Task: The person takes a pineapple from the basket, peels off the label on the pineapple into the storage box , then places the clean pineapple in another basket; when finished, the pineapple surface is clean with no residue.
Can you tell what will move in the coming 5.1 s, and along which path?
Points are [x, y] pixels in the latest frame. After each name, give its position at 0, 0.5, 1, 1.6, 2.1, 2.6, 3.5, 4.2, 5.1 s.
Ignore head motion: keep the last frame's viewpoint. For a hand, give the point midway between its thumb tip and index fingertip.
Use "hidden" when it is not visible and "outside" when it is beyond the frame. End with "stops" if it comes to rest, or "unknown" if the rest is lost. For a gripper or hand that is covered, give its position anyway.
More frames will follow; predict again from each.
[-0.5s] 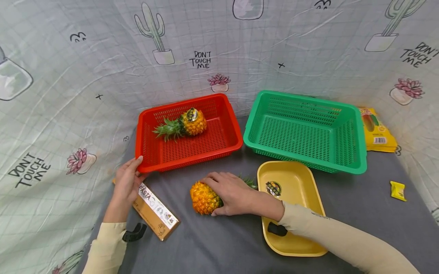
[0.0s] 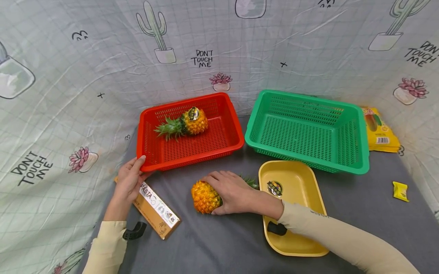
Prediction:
small orange pineapple with dark green crown: [211, 196] [210, 197] [207, 194] [211, 177] [228, 144] [249, 120] [283, 110] [282, 113] [281, 117]
right hand: [204, 197] [204, 199] [202, 196] [206, 178] [225, 145] [250, 121] [282, 110] [282, 112] [281, 116]

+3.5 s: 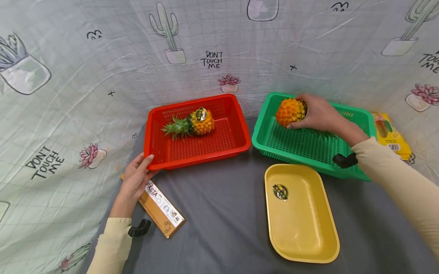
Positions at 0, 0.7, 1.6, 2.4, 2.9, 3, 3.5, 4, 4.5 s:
small orange pineapple with dark green crown: [295, 113] [293, 116] [291, 120] stops
right hand: [290, 113] [291, 115] [289, 119] [289, 118] [288, 113] [286, 112] [273, 110] [252, 109] [233, 109]

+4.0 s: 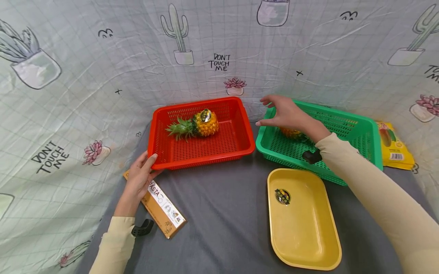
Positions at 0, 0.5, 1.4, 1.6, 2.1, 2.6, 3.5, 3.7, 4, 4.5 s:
right hand: [257, 112] [238, 111] [211, 111] [207, 113] [204, 117] [201, 118] [200, 122] [201, 122] stops

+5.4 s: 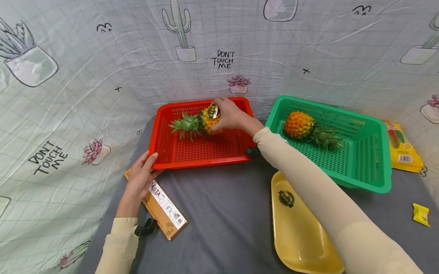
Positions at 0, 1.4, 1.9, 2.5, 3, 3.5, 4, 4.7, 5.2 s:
small yellow-orange pineapple with bright green crown: [206, 122] [212, 129] [215, 134] [216, 146] [226, 165] [225, 175] [229, 187] [227, 199] [227, 203]
round black and gold label: [214, 111] [223, 120] [226, 125] [229, 137] [240, 155] [240, 165] [242, 176] [240, 188] [239, 193]
right hand: [209, 117] [217, 127] [219, 132] [222, 143] [231, 162] [232, 173] [234, 183] [233, 195] [232, 199]

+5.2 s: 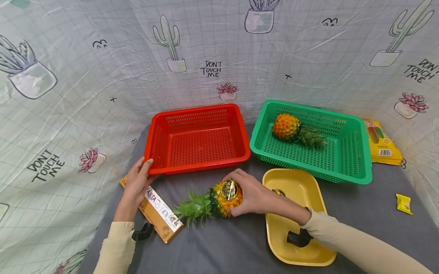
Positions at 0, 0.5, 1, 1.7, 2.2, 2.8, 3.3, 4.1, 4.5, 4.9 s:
left hand: [150, 156] [150, 156] [150, 157] [150, 157] [148, 160] [145, 168] [158, 177] [194, 190] [208, 195] [214, 200]

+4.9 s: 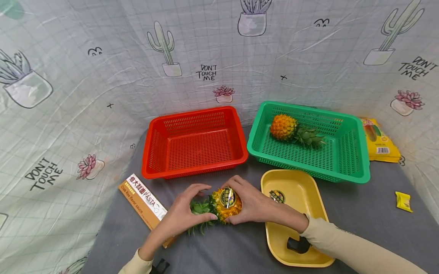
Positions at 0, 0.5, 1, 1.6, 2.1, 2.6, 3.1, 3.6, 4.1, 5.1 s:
round black and gold label: [228, 198] [228, 198] [228, 198] [228, 198] [228, 199] [228, 199] [229, 199] [235, 195] [253, 192] [276, 199]
right hand: [221, 205] [221, 207] [222, 207] [222, 196] [225, 191] [228, 195] [229, 194] [235, 189] [254, 187] [276, 193]

